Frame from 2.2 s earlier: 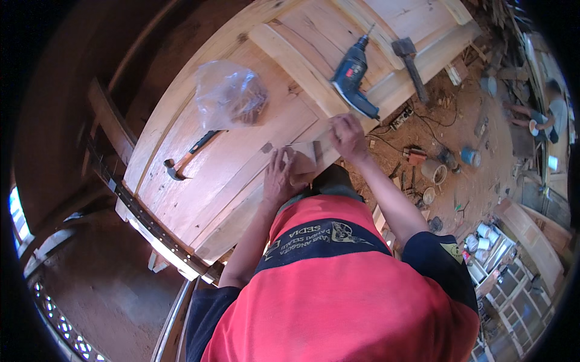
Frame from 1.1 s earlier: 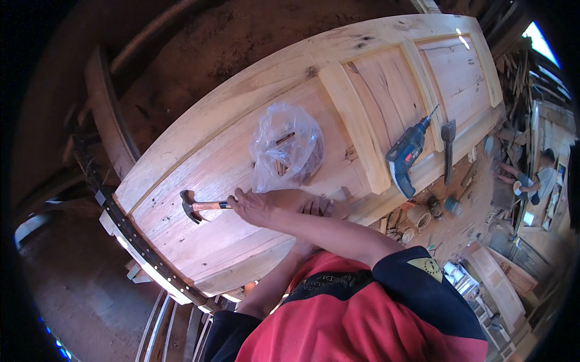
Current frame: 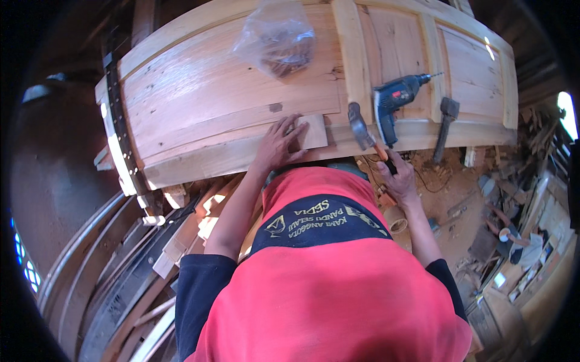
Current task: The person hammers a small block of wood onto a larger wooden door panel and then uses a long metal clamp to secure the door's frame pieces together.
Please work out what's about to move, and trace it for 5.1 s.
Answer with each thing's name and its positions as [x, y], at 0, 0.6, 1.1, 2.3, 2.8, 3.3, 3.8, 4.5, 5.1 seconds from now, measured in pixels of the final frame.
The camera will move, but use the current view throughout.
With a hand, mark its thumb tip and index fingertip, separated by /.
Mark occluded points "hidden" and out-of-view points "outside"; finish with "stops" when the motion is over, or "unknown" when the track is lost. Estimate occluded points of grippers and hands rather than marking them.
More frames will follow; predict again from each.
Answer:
claw hammer with orange and black handle: [377, 148] [346, 179] [347, 167] [347, 178] [348, 168] [346, 169] [348, 178] [369, 172] [421, 184]
small square wooden block: [312, 132] [310, 131] [310, 130] [310, 130] [310, 131] [309, 130] [309, 130] [309, 130] [405, 139]
left hand: [302, 152]/[306, 123] [296, 145]/[305, 121] [295, 145]/[304, 122] [293, 144]/[303, 121] [292, 144]/[303, 121] [291, 143]/[303, 122] [291, 141]/[303, 121] [298, 146]/[301, 121] [396, 156]/[401, 129]
right hand: [377, 164]/[384, 153] [368, 177]/[372, 165] [364, 173]/[371, 163] [360, 177]/[367, 168] [359, 173]/[366, 164] [357, 174]/[363, 165] [360, 183]/[365, 173] [372, 180]/[377, 174] [410, 194]/[410, 191]

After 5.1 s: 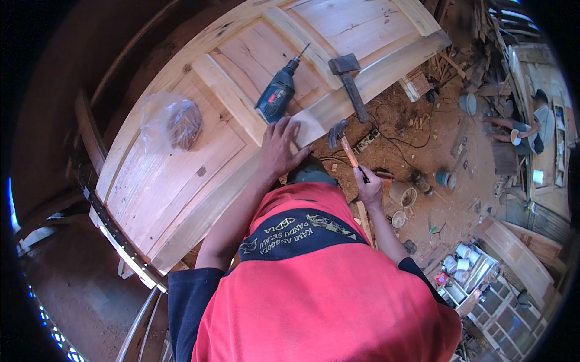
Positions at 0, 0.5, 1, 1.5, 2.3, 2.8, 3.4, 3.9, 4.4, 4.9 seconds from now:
claw hammer with orange and black handle: [351, 156] [358, 140] [355, 126] [357, 125] [332, 55] outside outside outside [369, 123] [361, 133]
small square wooden block: [306, 129] [311, 109] [313, 111] [312, 111] [217, 54] [231, 40] [230, 40] [224, 48] [312, 104] [315, 108]
left hand: [308, 148]/[295, 124] [312, 128]/[305, 102] [311, 134]/[306, 104] [310, 134]/[306, 104] [222, 54]/[215, 58] [230, 42]/[223, 48] [230, 41]/[223, 49] [225, 50]/[218, 52] [306, 119]/[306, 111] [312, 128]/[309, 108]
right hand: [356, 170]/[358, 167] [373, 150]/[376, 145] [374, 126]/[377, 119] [377, 122]/[378, 114] [342, 67]/[343, 69] outside outside [303, 6]/[305, 10] [377, 132]/[381, 129] [376, 134]/[379, 126]

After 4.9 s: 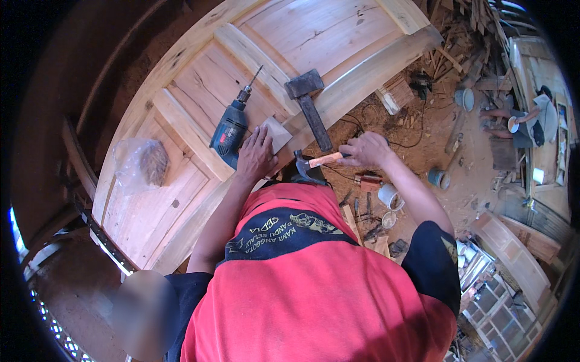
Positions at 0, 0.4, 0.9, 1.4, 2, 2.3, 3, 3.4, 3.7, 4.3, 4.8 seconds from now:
claw hammer with orange and black handle: [325, 159] [321, 148] [318, 148] [316, 154] [312, 116] [298, 108] [304, 100] [314, 143] [326, 189] [346, 194] [359, 196]
small square wooden block: [275, 135] [276, 134] [276, 133] [273, 135] [231, 169] [210, 197] [210, 218] [209, 212] [208, 210] [232, 203] [292, 166]
dark square-headed mallet: [309, 104] [309, 104] [309, 104] [309, 104] [309, 104] [309, 104] [309, 103] [309, 146] [318, 199] [343, 198] [358, 198]
left hand: [273, 157]/[268, 136] [274, 156]/[269, 136] [275, 157]/[268, 136] [274, 153]/[264, 132] [217, 180]/[230, 158] [187, 201]/[206, 182] [186, 221]/[208, 204] [218, 212]/[204, 206] [224, 219]/[200, 201] [246, 214]/[231, 189] [305, 152]/[295, 147]
right hand: [341, 161]/[347, 150] [337, 149]/[342, 138] [333, 148]/[339, 137] [333, 168]/[340, 161] [323, 134]/[329, 128] [305, 130]/[317, 122] [306, 130]/[316, 113] [304, 172]/[315, 161] [307, 213]/[316, 211] [313, 268]/[313, 272] [348, 206]/[351, 210]

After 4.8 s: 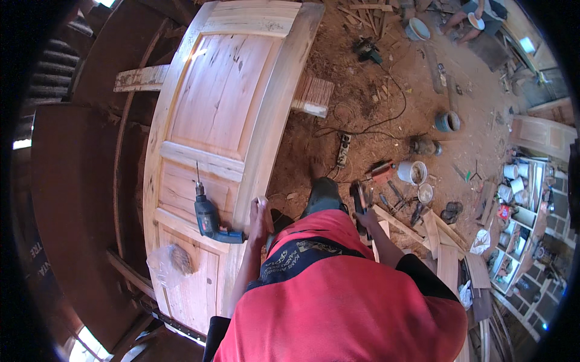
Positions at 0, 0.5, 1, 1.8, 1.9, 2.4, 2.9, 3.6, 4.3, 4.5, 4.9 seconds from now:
claw hammer with orange and black handle: [362, 199] [319, 121] [302, 128] [381, 234] [368, 266] [331, 303] [390, 225] [402, 195] stops
small square wooden block: [266, 217] [259, 180] [267, 182] [277, 213] [280, 223] [320, 214] [332, 225] [372, 206] hidden hidden hidden
dark square-headed mallet: [359, 203] [313, 118] [291, 137] [373, 241] [362, 268] [330, 308] [391, 224] [404, 203] stops
left hand: [267, 203]/[263, 200] [248, 176]/[251, 180] [260, 187]/[256, 187] [265, 213]/[266, 203] [272, 219]/[272, 210] [313, 213]/[316, 202] [328, 224]/[328, 214] [371, 205]/[370, 199] [357, 208]/[354, 197] [357, 212]/[350, 201] [263, 275]/[263, 273]
right hand: [354, 215]/[361, 216] [328, 145]/[331, 131] [315, 159]/[314, 146] [364, 240]/[365, 243] [354, 267]/[353, 269] [328, 299]/[328, 302] [381, 224]/[383, 226] [376, 218]/[380, 221] [382, 243]/[384, 240] [407, 222]/[408, 220] [295, 221]/[298, 204]

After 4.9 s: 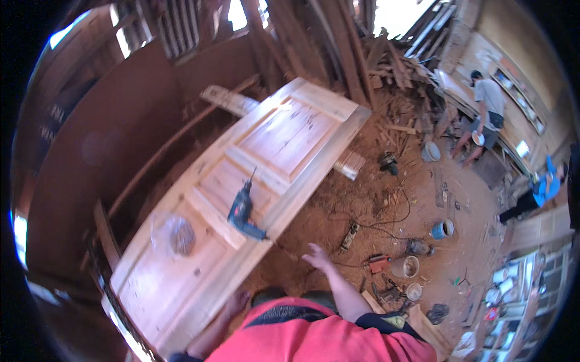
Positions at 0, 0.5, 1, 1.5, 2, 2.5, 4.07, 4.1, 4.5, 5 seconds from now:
blue corded electric drill: [241, 209] [241, 209] [255, 206] [370, 266] [412, 310] [409, 309] [413, 315] [414, 314] hidden hidden
left hand: [254, 295]/[252, 296] [234, 249]/[240, 249] [246, 211]/[247, 216] [339, 260]/[339, 267] [304, 267]/[299, 271] [287, 274]/[283, 278] [283, 286]/[280, 290] [280, 287]/[276, 291] [241, 287]/[222, 284] [205, 303]/[191, 303]
right hand: [307, 259]/[314, 248] [265, 266]/[264, 262] [270, 283]/[265, 279] [430, 295]/[410, 297] [432, 313]/[429, 313] [417, 324]/[416, 327] [410, 320]/[408, 320] [410, 320]/[408, 320] [397, 283]/[402, 281] [317, 263]/[318, 259]

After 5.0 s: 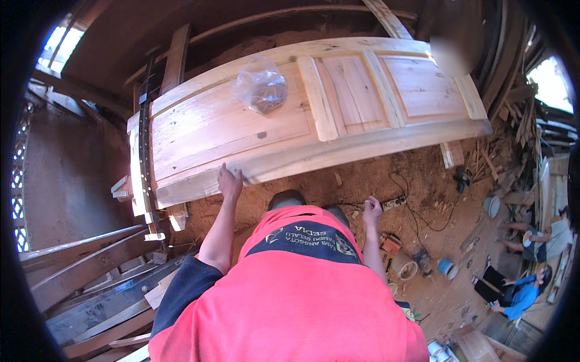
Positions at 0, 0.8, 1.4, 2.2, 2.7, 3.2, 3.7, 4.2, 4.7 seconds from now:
clear plastic bag of wooden pegs: [260, 87] [262, 87] [312, 90] [393, 264] [395, 280] [399, 270] hidden hidden hidden
left hand: [241, 167]/[224, 160] [250, 69]/[250, 68] [322, 75]/[316, 68] [354, 234]/[359, 221] [269, 237]/[264, 224] [272, 260]/[268, 250] [253, 263]/[249, 255] [213, 228]/[213, 229] [194, 246]/[199, 250]
right hand: [367, 201]/[370, 197] [363, 230]/[365, 227] [342, 149]/[360, 133] [388, 269]/[392, 266] [393, 285]/[394, 282] [386, 269]/[385, 269] [356, 221]/[357, 223] [311, 183]/[310, 177] [264, 179]/[254, 158]

